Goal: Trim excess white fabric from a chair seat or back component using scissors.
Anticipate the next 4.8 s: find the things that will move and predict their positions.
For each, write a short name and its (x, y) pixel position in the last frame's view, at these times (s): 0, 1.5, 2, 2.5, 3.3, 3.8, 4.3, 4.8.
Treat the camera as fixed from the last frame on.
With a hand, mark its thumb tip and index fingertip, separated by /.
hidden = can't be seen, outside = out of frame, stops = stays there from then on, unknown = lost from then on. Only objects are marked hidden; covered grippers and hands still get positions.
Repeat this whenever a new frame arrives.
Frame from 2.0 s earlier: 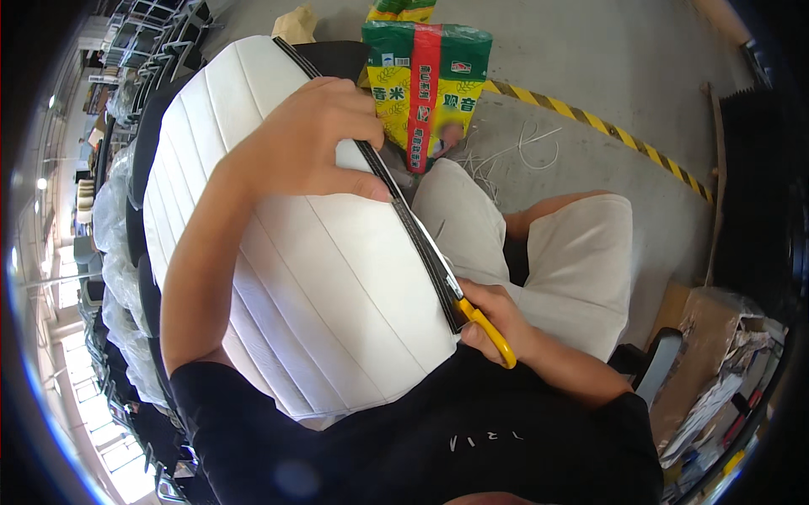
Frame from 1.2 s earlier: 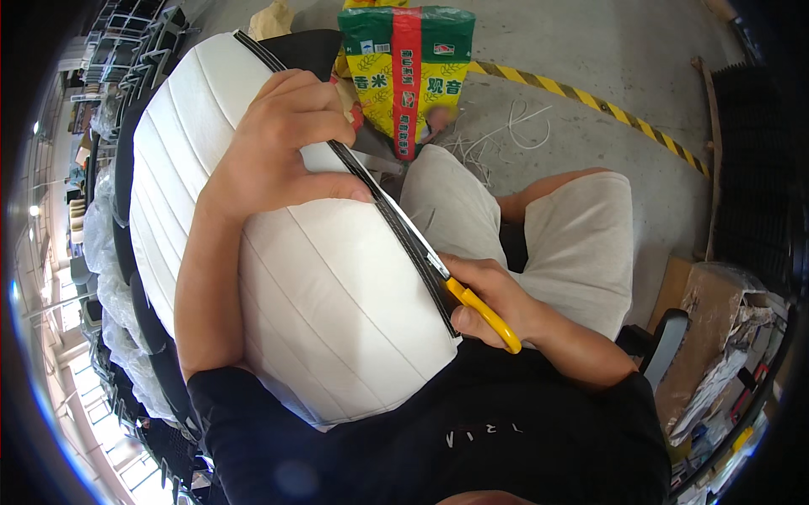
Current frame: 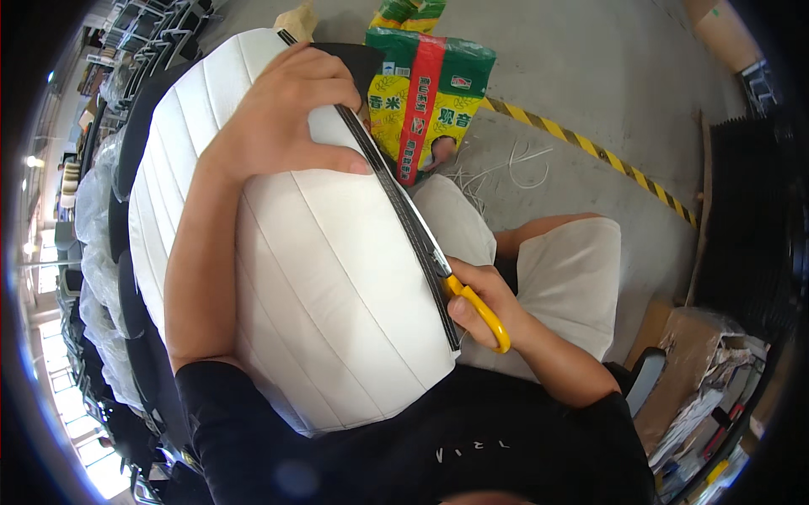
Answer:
yellow-handled scissors: (451, 280) (439, 218) (420, 188) (427, 219) (442, 249) (445, 239) (438, 216) (443, 212)
left hand: (353, 174)/(348, 117) (366, 167)/(353, 106) (365, 164)/(374, 67) (389, 196)/(408, 110) (386, 159)/(373, 100) (385, 160)/(375, 98) (386, 155)/(382, 96) (391, 147)/(380, 89)
right hand: (440, 309)/(420, 260) (424, 231)/(412, 213) (411, 192)/(396, 197) (416, 232)/(407, 229) (425, 273)/(421, 234) (435, 268)/(416, 220) (422, 239)/(415, 207) (427, 227)/(419, 193)

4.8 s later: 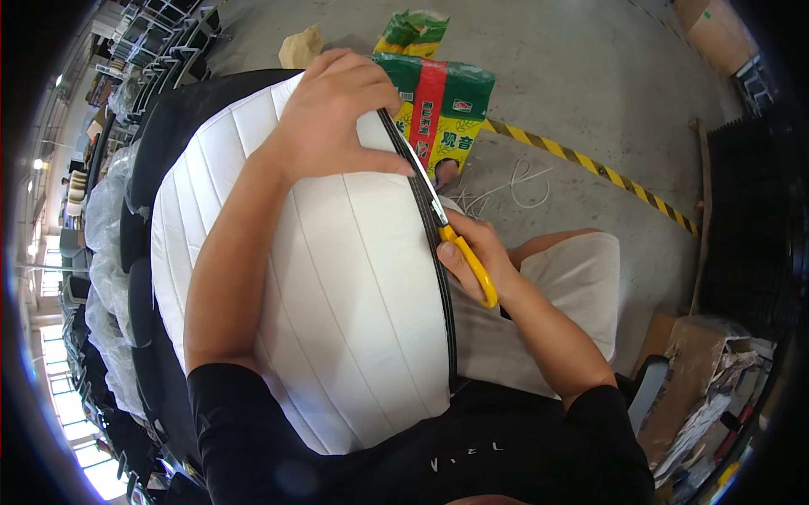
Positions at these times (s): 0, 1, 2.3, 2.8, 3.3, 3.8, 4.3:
yellow-handled scissors: (446, 231) (444, 203) (428, 155) (429, 154) (420, 131) (418, 132) (541, 203)
left hand: (396, 169)/(386, 115) (378, 132)/(370, 82) (371, 99)/(346, 55) (368, 98)/(344, 54) (364, 86)/(335, 56) (358, 89)/(327, 61) (330, 76)/(326, 62)
right hand: (432, 245)/(423, 214) (432, 215)/(422, 191) (414, 168)/(408, 148) (416, 166)/(409, 147) (400, 144)/(401, 121) (398, 149)/(402, 132) (535, 197)/(518, 205)

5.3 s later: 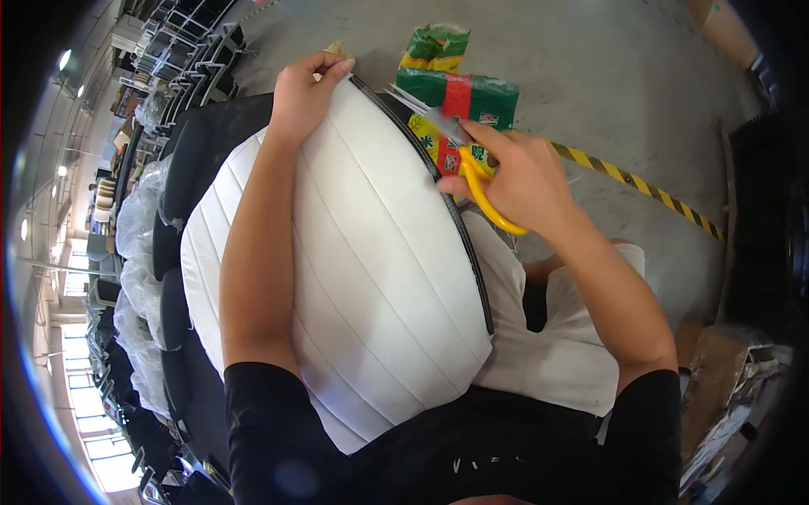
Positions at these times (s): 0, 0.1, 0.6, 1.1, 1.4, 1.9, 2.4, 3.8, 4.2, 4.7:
white padded chair seat: (341, 263) (339, 262) (338, 260) (337, 258) (338, 256) (338, 253) (341, 251) (369, 268) (367, 283) (401, 279)
yellow-handled scissors: (464, 151) (448, 133) (426, 115) (422, 111) (438, 112) (432, 110) (438, 111) (571, 246) (570, 272) (550, 351)
left hand: (349, 64)/(342, 66) (353, 63)/(346, 65) (361, 61)/(352, 62) (355, 54)/(346, 55) (322, 38)/(316, 46) (323, 31)/(305, 33) (351, 60)/(342, 47) (449, 196)/(461, 165) (429, 238)/(447, 207) (464, 221)/(454, 199)
right hand: (445, 186)/(472, 128) (430, 170)/(461, 112) (412, 149)/(451, 111) (409, 146)/(452, 118) (418, 147)/(462, 109) (407, 148)/(451, 98) (411, 147)/(455, 99) (566, 241)/(554, 249) (564, 282)/(557, 263) (520, 389)/(550, 319)

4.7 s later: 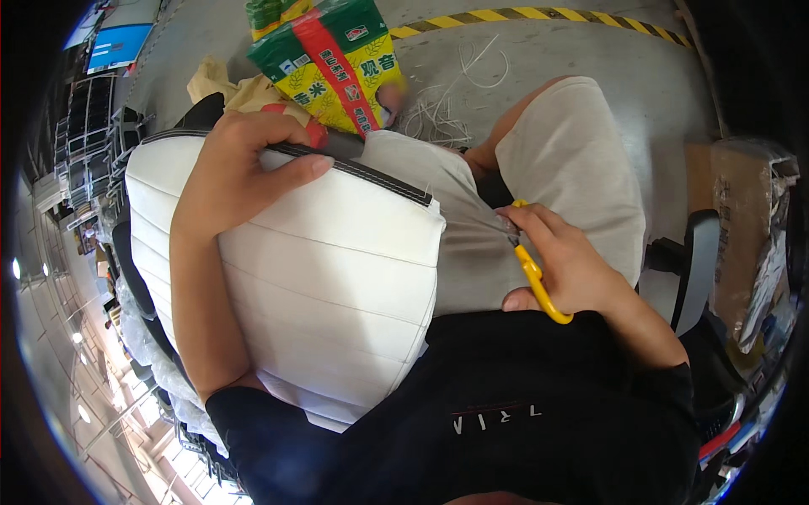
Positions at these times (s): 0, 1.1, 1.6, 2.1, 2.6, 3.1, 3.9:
white padded chair seat: (288, 268) (288, 272) (289, 275) (296, 278) (297, 284) (300, 281) (308, 299)
yellow-handled scissors: (521, 250) (486, 232) (518, 217) (535, 309) (478, 297) (482, 294) (507, 259)
left hand: (319, 169)/(296, 155) (314, 160)/(297, 153) (324, 187)/(316, 151) (332, 222)/(307, 189) (327, 229)/(299, 193) (327, 230)/(299, 193) (307, 243)/(269, 199)
right hand: (502, 309)/(505, 210) (463, 283)/(485, 203) (490, 268)/(508, 201) (540, 355)/(516, 312) (483, 332)/(451, 306) (493, 313)/(443, 299) (503, 284)/(489, 274)

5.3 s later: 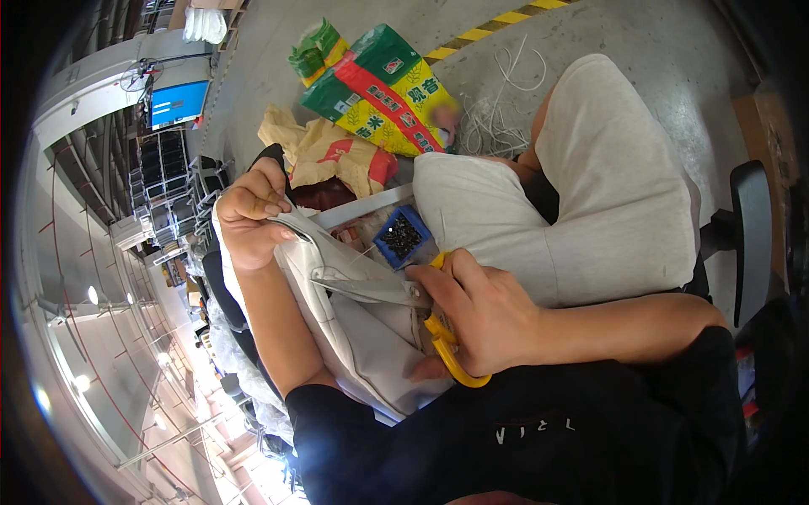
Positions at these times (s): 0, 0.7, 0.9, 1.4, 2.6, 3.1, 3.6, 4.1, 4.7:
white padded chair seat: (329, 309) (328, 309) (342, 287) (345, 310) (380, 314) (370, 311) (360, 324) (347, 356) (349, 374)
yellow-handled scissors: (432, 307) (447, 300) (545, 128) (475, 175) (484, 90) (494, 97) (498, 121) (496, 131) (531, 311)
left hand: (296, 228)/(273, 221) (301, 244)/(279, 217) (357, 208)/(341, 191) (403, 257)/(395, 249) (393, 441)/(391, 441) (409, 441)/(402, 444) (404, 433)/(395, 439) (394, 423)/(388, 431) (389, 419)/(384, 426)
right hand: (418, 372)/(417, 268) (432, 340)/(432, 264) (511, 150)/(524, 125) (462, 188)/(473, 180) (472, 105)/(481, 98) (483, 110)/(493, 104) (475, 125)/(486, 120) (471, 109)/(471, 116) (550, 330)/(524, 305)

